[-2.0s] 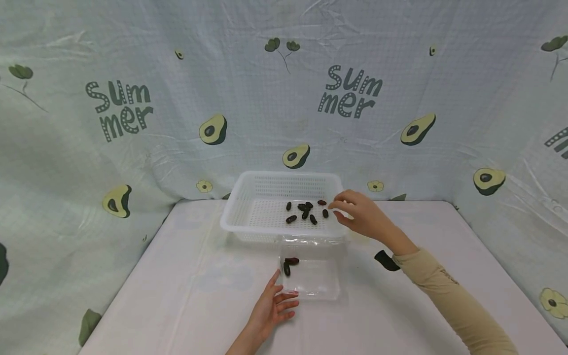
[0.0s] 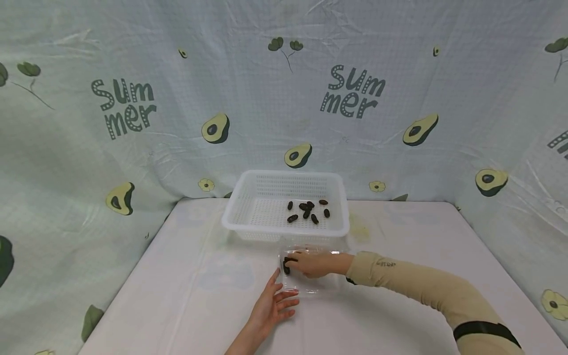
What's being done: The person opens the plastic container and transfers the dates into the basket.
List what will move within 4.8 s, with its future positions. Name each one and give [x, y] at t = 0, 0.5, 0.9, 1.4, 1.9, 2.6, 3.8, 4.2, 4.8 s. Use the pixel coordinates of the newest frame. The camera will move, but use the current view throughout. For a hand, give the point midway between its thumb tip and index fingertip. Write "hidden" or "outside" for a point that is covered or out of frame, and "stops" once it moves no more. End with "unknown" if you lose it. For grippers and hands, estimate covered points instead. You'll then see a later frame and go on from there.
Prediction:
dark reddish-brown date: [290, 259] hidden hidden hidden [321, 267] [338, 224] hidden hidden [297, 214]
right hand: [292, 270] [293, 265] [294, 266] [299, 269] [319, 274] [335, 232] [297, 187] [291, 188] [292, 190]

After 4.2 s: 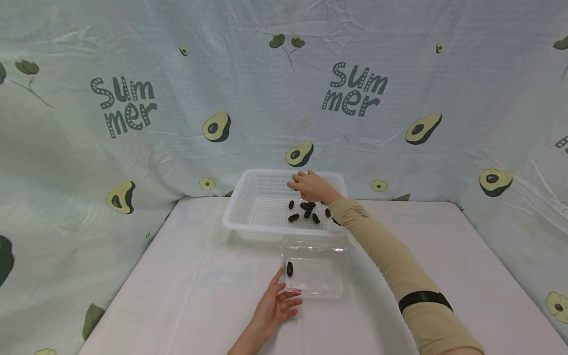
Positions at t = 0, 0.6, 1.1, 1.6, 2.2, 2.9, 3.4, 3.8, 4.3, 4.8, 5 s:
right hand: [292, 188] [293, 189] [299, 195] [316, 215] [335, 259] [305, 271] [293, 276] [291, 272] [300, 274] [304, 275] [308, 276]

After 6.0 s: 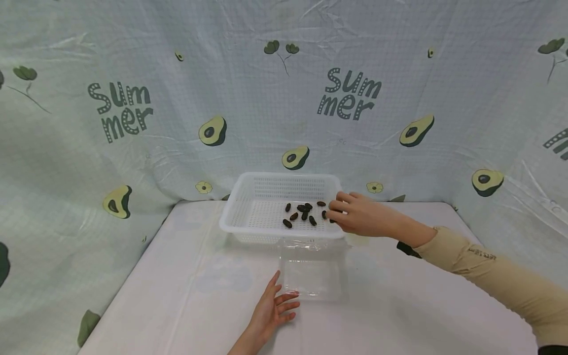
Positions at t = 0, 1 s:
right hand: [330, 219] [309, 188]

